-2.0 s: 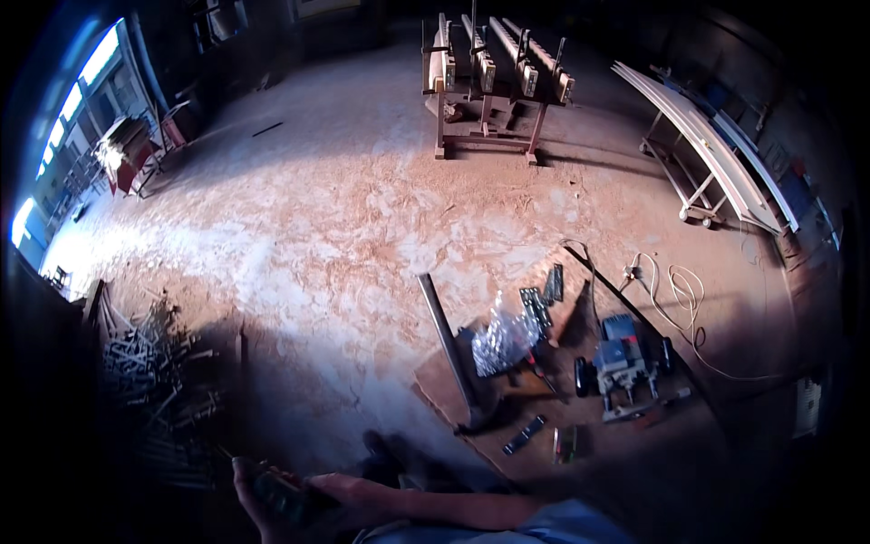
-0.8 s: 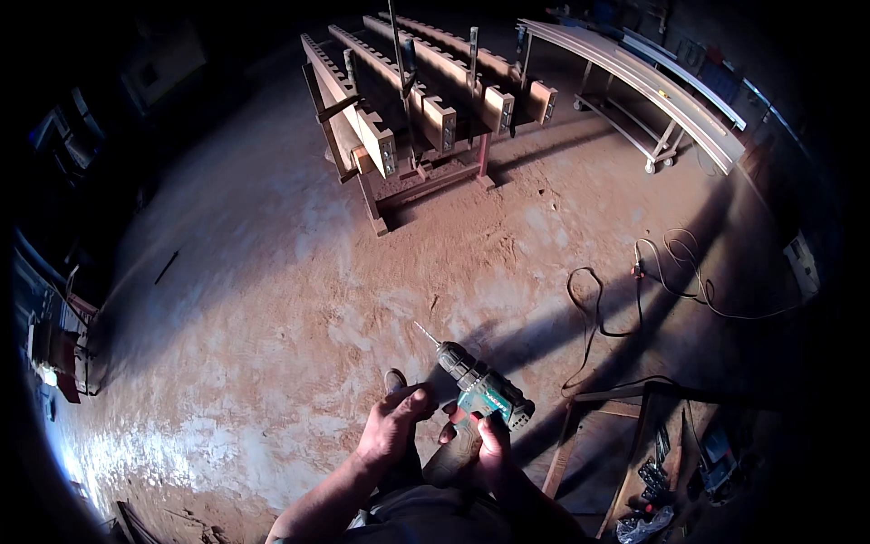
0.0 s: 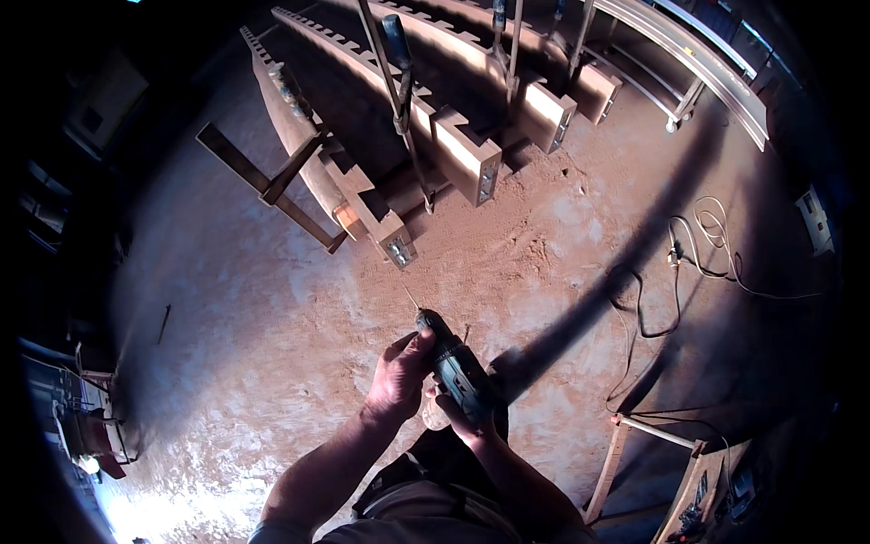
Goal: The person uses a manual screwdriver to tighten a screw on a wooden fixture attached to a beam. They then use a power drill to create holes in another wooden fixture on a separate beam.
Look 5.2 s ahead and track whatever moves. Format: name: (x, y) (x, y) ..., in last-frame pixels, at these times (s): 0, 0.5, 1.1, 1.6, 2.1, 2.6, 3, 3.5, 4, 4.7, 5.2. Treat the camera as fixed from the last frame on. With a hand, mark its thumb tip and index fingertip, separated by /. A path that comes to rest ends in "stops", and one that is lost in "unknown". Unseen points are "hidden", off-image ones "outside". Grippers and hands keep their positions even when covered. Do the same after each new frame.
green cordless drill: (459, 373) (449, 331) (447, 328) (446, 328) (447, 327) (448, 326) (448, 328) (445, 326) (443, 324) stops
left hand: (424, 332)/(443, 338) (407, 291)/(427, 297) (405, 289)/(423, 294) (403, 292)/(422, 295) (407, 290)/(422, 295) (407, 290)/(423, 295) (407, 287)/(424, 294) (410, 291)/(426, 300) (412, 296)/(428, 301) (411, 293)/(424, 297) (410, 291)/(423, 294)
right hand: (433, 396)/(447, 362) (419, 365)/(432, 326) (418, 362)/(429, 326) (418, 365)/(427, 330) (418, 363)/(430, 326) (419, 362)/(430, 326) (413, 364)/(424, 328) (409, 360)/(422, 325) (408, 356)/(422, 321) (411, 345)/(415, 333) (404, 350)/(415, 319)

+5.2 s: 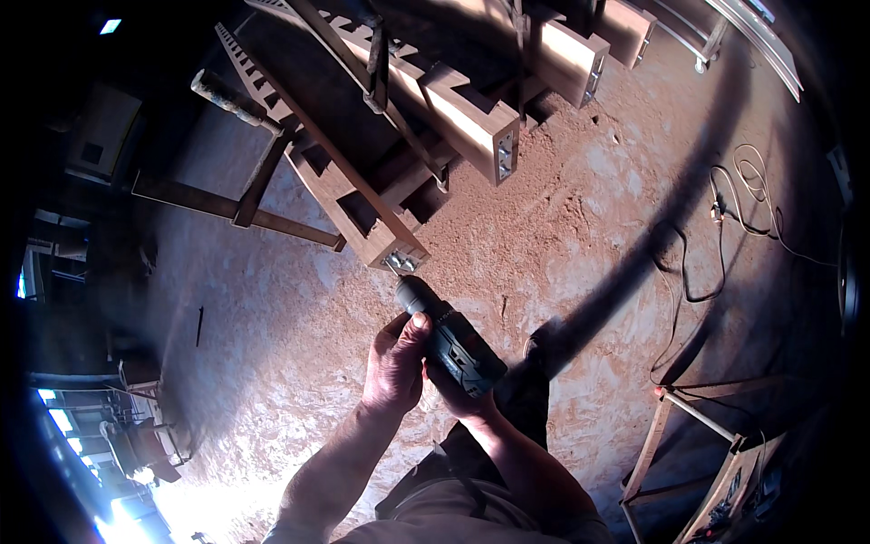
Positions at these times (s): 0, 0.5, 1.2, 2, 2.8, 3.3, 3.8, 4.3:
green cordless drill: (457, 345) (454, 343) (462, 348) (643, 508) (722, 496) (732, 492) stops
left hand: (417, 318)/(437, 309) (413, 311)/(434, 306) (426, 321)/(442, 316) (489, 431)/(492, 415) (710, 470)/(711, 465) (724, 456)/(727, 456) (739, 434)/(740, 433) (723, 525)/(723, 530)
right hand: (423, 369)/(433, 332) (423, 365)/(433, 329) (429, 369)/(439, 330) (636, 514)/(622, 497) (727, 497)/(720, 487) (716, 500)/(719, 504) outside outside

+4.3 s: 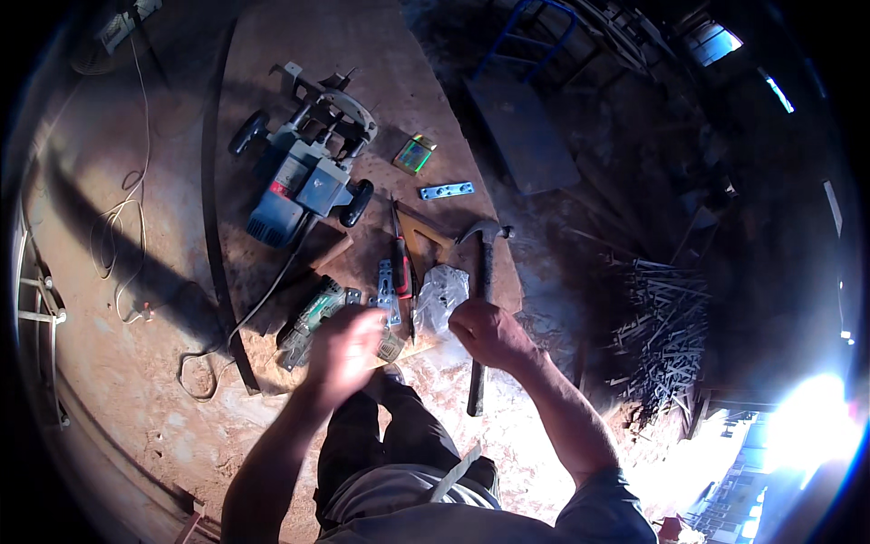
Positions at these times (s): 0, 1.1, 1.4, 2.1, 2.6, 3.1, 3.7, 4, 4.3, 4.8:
red and black screwdriver: (401, 264) (401, 264) (401, 264) (391, 235) (427, 267) (320, 538) outside outside outside outside
left hand: (371, 327)/(380, 317) (422, 311)/(420, 304) (425, 312)/(420, 308) (425, 320)/(423, 317) (358, 411)/(377, 407) outside/(358, 539) outside outside outside outside
right hand: (455, 328)/(454, 324) (454, 345)/(453, 336) (458, 297)/(457, 287) (382, 270)/(384, 267) (434, 318)/(418, 308) outside outside outside outside outside

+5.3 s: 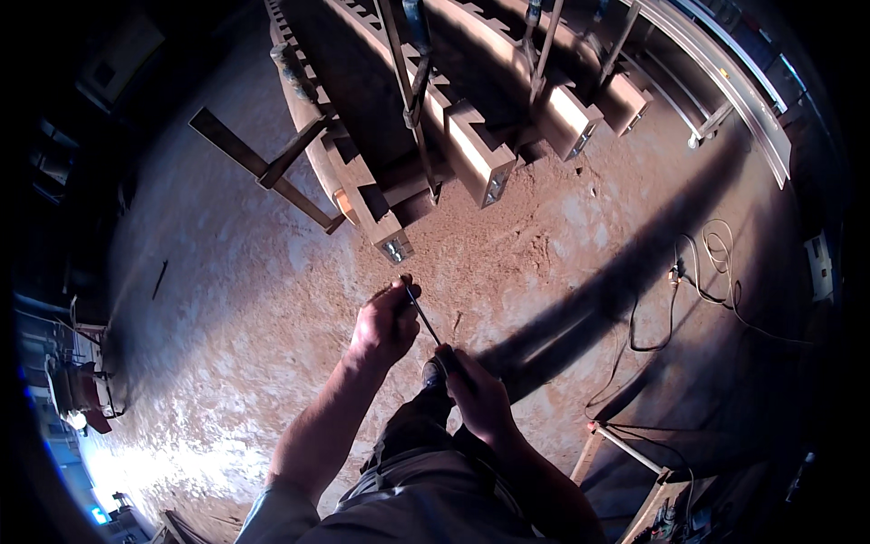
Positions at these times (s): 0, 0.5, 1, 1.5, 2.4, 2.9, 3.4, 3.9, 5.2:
red and black screwdriver: (443, 352) (429, 320) (430, 319) (425, 323) (421, 326) (422, 326) (412, 328) stops
small metal screw: (405, 283) (391, 253) (390, 254) stops
left hand: (398, 282)/(405, 282) (383, 254)/(393, 253) (381, 255)/(392, 255) (385, 256)/(394, 254) (392, 268)/(401, 257) (394, 263)/(400, 259) (392, 266)/(399, 262) (392, 267)/(401, 265) (392, 274)/(402, 273)
right hand: (450, 376)/(449, 352) (436, 345)/(436, 321) (436, 342)/(436, 320) (450, 338)/(427, 331) (441, 349)/(428, 351) (423, 357)/(419, 353) (443, 351)/(415, 351) (435, 355)/(434, 332) (440, 349)/(426, 339)

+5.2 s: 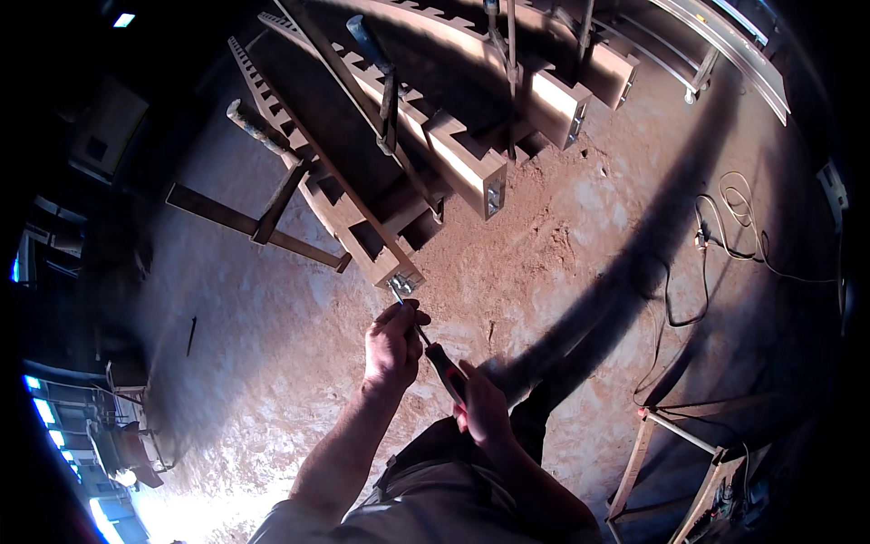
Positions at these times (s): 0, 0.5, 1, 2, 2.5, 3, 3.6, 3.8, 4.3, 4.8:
right hand: (467, 374)/(452, 365) (455, 390)/(461, 360) (478, 371)/(450, 369) (473, 367)/(447, 375) (443, 389)/(441, 371) (440, 382)/(448, 359) (462, 372)/(436, 369) (463, 367)/(436, 363) (458, 365)/(442, 358) (441, 394)/(450, 352)

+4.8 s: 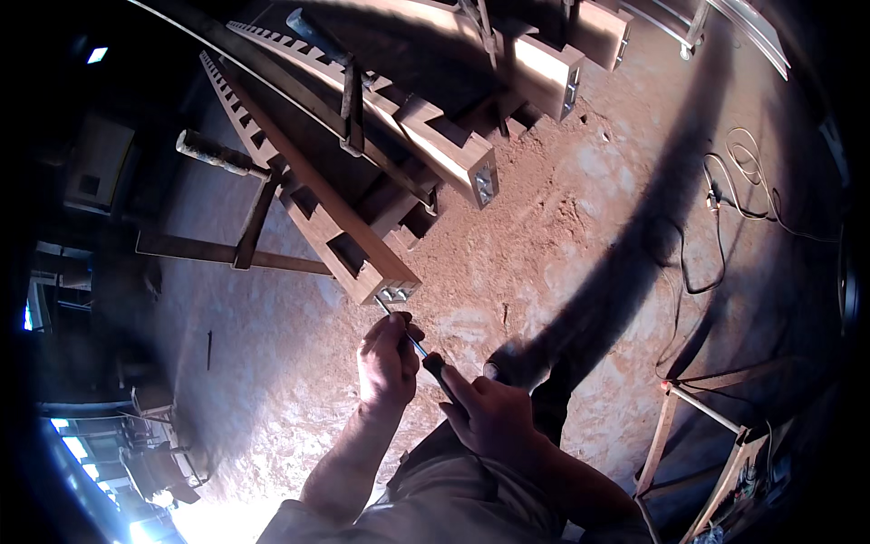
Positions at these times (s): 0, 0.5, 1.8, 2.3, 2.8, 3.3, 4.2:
green cordless drill: hidden hidden hidden (740, 487) (740, 487) (740, 487) (714, 543)
red and black screwdriver: (434, 363) (428, 365) (481, 377) (691, 492) (735, 524) (751, 514) (751, 514)
left hand: (394, 315)/(407, 315) (391, 314)/(407, 318) (379, 312)/(382, 309) (505, 344)/(510, 341) (506, 370)/(509, 358) (648, 445)/(648, 428) (737, 448)/(735, 448)
right hand: (447, 406)/(452, 363) (446, 394)/(445, 357) (486, 392)/(483, 377) (652, 479)/(646, 474) (723, 509)/(725, 510) (724, 493)/(733, 494) outside/(698, 540)

